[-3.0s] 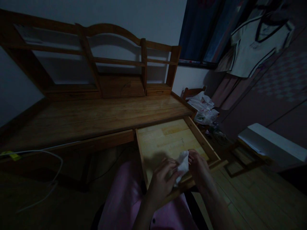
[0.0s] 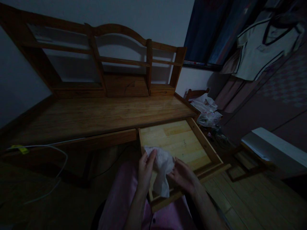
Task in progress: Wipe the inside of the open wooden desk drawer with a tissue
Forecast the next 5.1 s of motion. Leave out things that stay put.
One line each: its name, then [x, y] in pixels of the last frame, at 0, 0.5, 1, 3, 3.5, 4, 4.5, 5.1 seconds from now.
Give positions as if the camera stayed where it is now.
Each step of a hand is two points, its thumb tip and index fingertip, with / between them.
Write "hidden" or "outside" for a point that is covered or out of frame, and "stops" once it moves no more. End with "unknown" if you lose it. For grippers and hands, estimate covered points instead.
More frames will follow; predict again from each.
white tissue: [162, 168] [164, 166] [174, 164] [166, 170] [172, 168] [174, 161] [169, 161] [158, 167]
right hand: [175, 156]/[169, 158] [177, 155]/[176, 156] [182, 150]/[175, 151] [179, 160]/[176, 157] [190, 162]/[187, 157] [201, 162]/[198, 171] [195, 151]/[192, 154] [183, 155]/[179, 154]

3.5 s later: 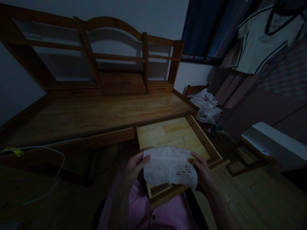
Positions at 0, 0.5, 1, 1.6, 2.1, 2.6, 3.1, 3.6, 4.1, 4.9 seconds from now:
white tissue: [170, 166] [171, 160] [165, 160] [154, 166] [154, 163] [158, 166] [163, 160] [161, 146] [157, 148] [168, 151]
left hand: [150, 157]/[152, 152] [146, 169]/[150, 160] [143, 152]/[153, 154] [138, 144]/[143, 141] [136, 148]/[140, 146] [137, 148]/[140, 146] [138, 143]/[142, 144] [154, 151]/[152, 131] [155, 154]/[163, 134] [147, 160]/[149, 134]
right hand: [188, 160]/[186, 154] [198, 160]/[195, 169] [193, 149]/[189, 152] [180, 153]/[176, 152] [182, 155]/[177, 153] [186, 155]/[182, 153] [198, 155]/[191, 155] [172, 154]/[176, 138] [175, 139]/[172, 139] [187, 140]/[180, 144]

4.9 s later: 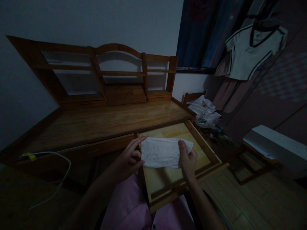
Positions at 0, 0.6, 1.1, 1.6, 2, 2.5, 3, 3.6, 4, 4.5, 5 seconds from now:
white tissue: [164, 153] [176, 138] [173, 154] [173, 155] [173, 156] [173, 156] [175, 152] [175, 152] [175, 149] stops
left hand: [144, 161]/[147, 137] [152, 136]/[158, 137] [160, 148]/[161, 146] [167, 150]/[168, 145] [166, 149]/[165, 146] [165, 145]/[166, 145] [164, 140]/[165, 139] [169, 147]/[169, 146] [167, 142]/[167, 142] [166, 142]/[165, 139] [167, 152]/[168, 152]
right hand: [181, 142]/[176, 147] [187, 147]/[183, 144] [187, 150]/[186, 144] [182, 155]/[183, 152] [181, 151]/[183, 149] [182, 149]/[183, 150] [188, 143]/[190, 145] [188, 153]/[188, 151] [186, 145]/[188, 147] [186, 145]/[187, 143] [187, 158]/[183, 156]

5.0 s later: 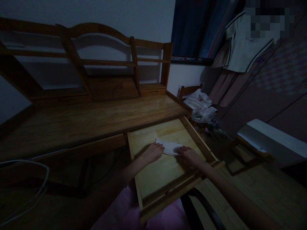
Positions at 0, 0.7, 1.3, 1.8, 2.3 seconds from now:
white tissue: [169, 148] [180, 171] [166, 173] [174, 172] [171, 174]
left hand: [161, 152]/[162, 152] [180, 166]/[180, 167] unknown
right hand: [181, 157]/[177, 155] [177, 142]/[179, 141] [177, 173]/[172, 171] [189, 173]/[186, 173] [193, 161]/[182, 167]

